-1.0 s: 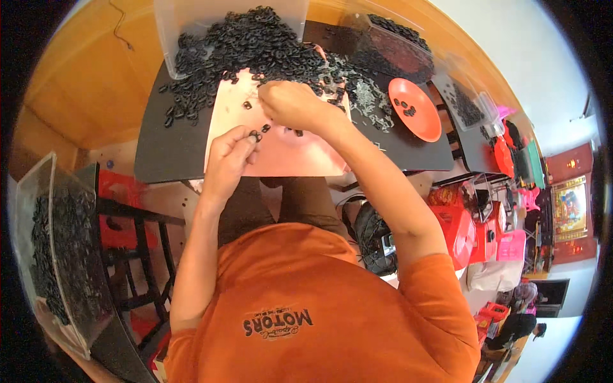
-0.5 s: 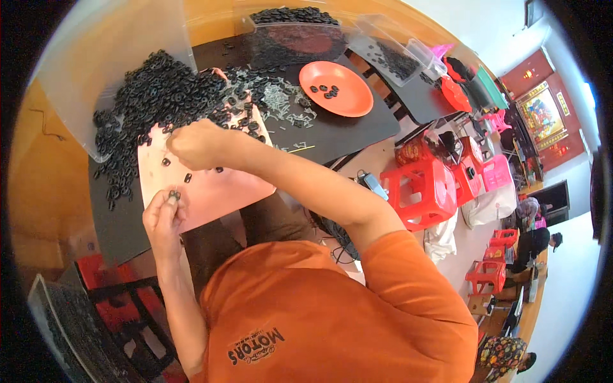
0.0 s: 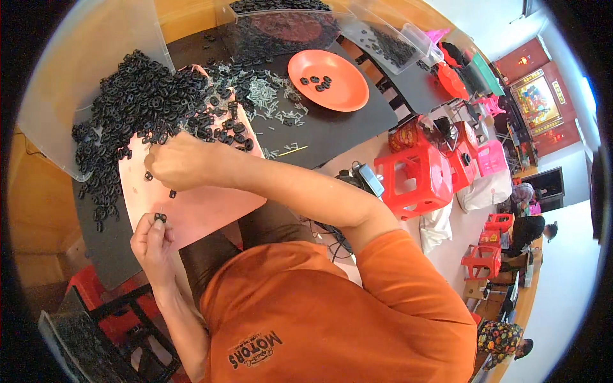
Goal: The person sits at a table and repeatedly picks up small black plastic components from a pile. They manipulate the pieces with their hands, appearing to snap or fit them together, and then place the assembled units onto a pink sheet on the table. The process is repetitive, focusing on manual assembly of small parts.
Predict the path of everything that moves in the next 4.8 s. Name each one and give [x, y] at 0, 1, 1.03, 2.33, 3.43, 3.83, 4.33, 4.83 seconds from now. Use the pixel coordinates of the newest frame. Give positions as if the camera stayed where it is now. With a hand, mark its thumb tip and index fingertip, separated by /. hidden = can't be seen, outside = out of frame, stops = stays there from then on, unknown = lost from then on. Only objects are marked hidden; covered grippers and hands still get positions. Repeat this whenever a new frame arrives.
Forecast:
small black plastic cord-lock piece: [160, 218] [170, 212] [171, 213] [180, 215] [177, 217] [175, 225] [173, 235] [170, 245]
left hand: [157, 219]/[165, 224] [168, 217]/[177, 221] [169, 218]/[177, 222] [176, 223]/[182, 227] [177, 223]/[184, 222] [168, 236]/[180, 231] [164, 246]/[176, 238] [165, 245]/[173, 253]
right hand: [168, 173]/[166, 167] [173, 162]/[164, 157] [172, 162]/[166, 156] [160, 151]/[158, 147] [175, 217]/[176, 210] [171, 232]/[180, 222] [177, 241]/[177, 232] [244, 132]/[244, 129]

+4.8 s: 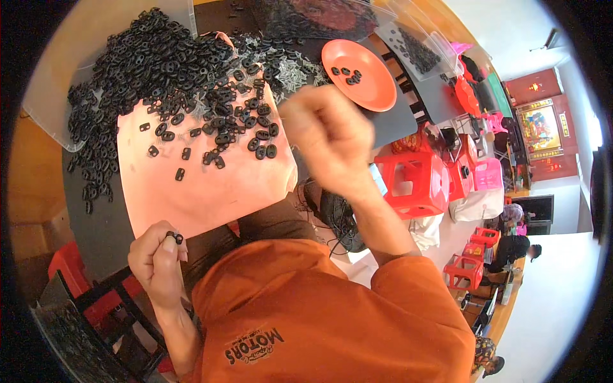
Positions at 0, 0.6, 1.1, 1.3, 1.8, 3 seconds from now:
small black plastic cord-lock piece: [174, 237] [166, 238] [159, 230] [151, 219] [164, 209] [161, 213]
left hand: [169, 237]/[176, 247] [159, 240]/[169, 249] [151, 231]/[163, 231] [143, 220]/[156, 221] [155, 210]/[168, 216] [156, 218]/[163, 218]
right hand: [286, 119]/[285, 115] [419, 115]/[419, 111] [411, 101]/[409, 96] [356, 87]/[356, 77] [215, 126]/[206, 113] [197, 143]/[185, 129]

